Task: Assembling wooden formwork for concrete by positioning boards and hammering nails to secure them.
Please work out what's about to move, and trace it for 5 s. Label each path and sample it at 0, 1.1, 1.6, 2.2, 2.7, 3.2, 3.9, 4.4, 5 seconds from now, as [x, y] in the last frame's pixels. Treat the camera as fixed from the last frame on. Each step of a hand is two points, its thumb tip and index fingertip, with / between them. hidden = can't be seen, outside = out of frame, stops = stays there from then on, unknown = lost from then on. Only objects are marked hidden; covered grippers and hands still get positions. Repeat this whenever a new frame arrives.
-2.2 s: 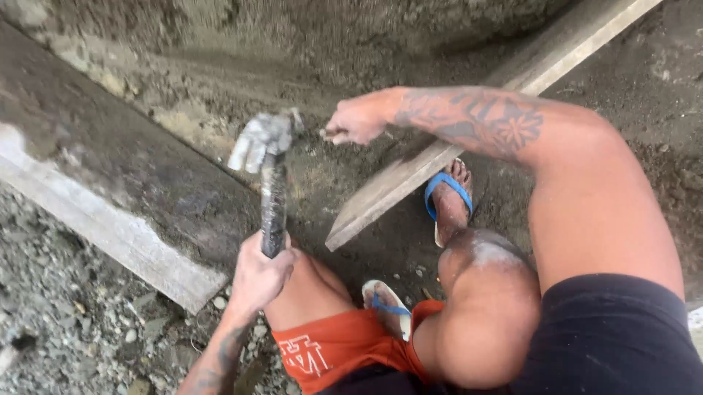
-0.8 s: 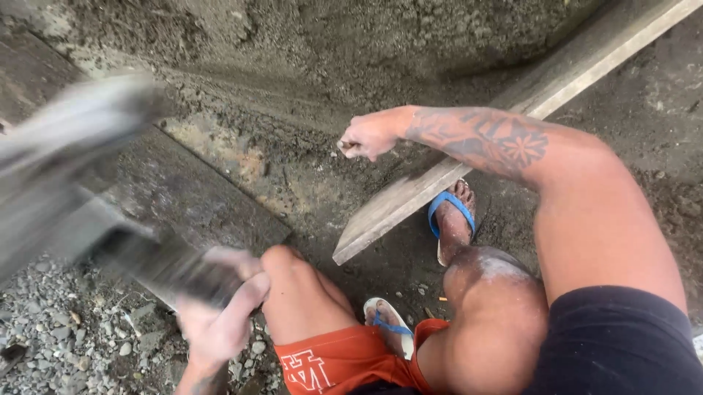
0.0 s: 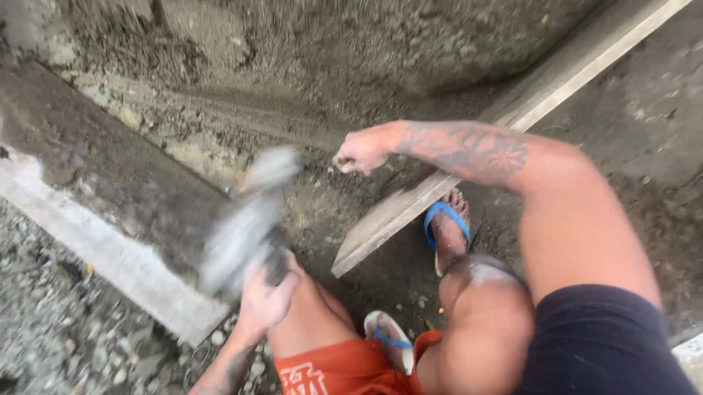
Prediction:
claw hammer: [253, 225] [206, 212] [254, 201] [251, 194] [287, 185] [322, 205] [306, 196] [327, 206] [315, 202]
left hand: [290, 276]/[287, 273] [283, 277]/[275, 285] [290, 273]/[285, 277] [294, 273]/[286, 280] [300, 270]/[293, 270] [315, 273]/[307, 270] [312, 265]/[304, 264] [309, 272]/[299, 268] [311, 272]/[304, 265]
right hand: [344, 171]/[358, 176] [347, 168]/[358, 174] [346, 174]/[358, 178] [356, 170]/[359, 174] [362, 172]/[352, 178] [357, 168]/[361, 170] [356, 169]/[354, 173] [373, 158]/[355, 171] [374, 161]/[347, 167]

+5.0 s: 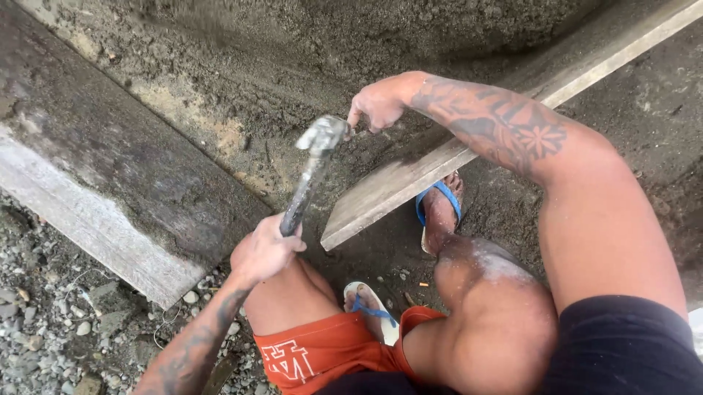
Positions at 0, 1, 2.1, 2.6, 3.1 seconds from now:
claw hammer: [310, 170] [230, 269] [262, 181] [276, 177] [278, 198]
wide cement-stained wooden board: [104, 159] [104, 159] [104, 159] [104, 159] [118, 189]
left hand: [298, 244]/[291, 237] [291, 236]/[289, 237] [304, 221]/[299, 221] [272, 232]/[270, 233] [127, 238]/[83, 265]
right hand: [377, 128]/[345, 132] [391, 100]/[388, 105] [394, 97]/[389, 104] [390, 98]/[387, 102] [368, 103]/[385, 100]

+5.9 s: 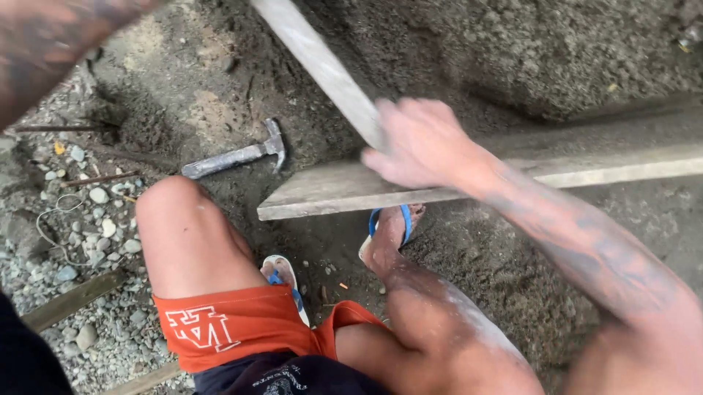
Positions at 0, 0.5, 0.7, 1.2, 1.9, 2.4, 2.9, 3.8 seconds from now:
wide cement-stained wooden board: [313, 60] [326, 55] [321, 54] [294, 37] [308, 19] [271, 4] [272, 10] [298, 33]
right hand: [371, 158]/[388, 132] [379, 159]/[408, 146] [373, 158]/[407, 149] [521, 150]/[512, 147] [522, 153]/[524, 184] [506, 162]/[512, 166] [434, 141]/[427, 116] [345, 127]/[356, 60]

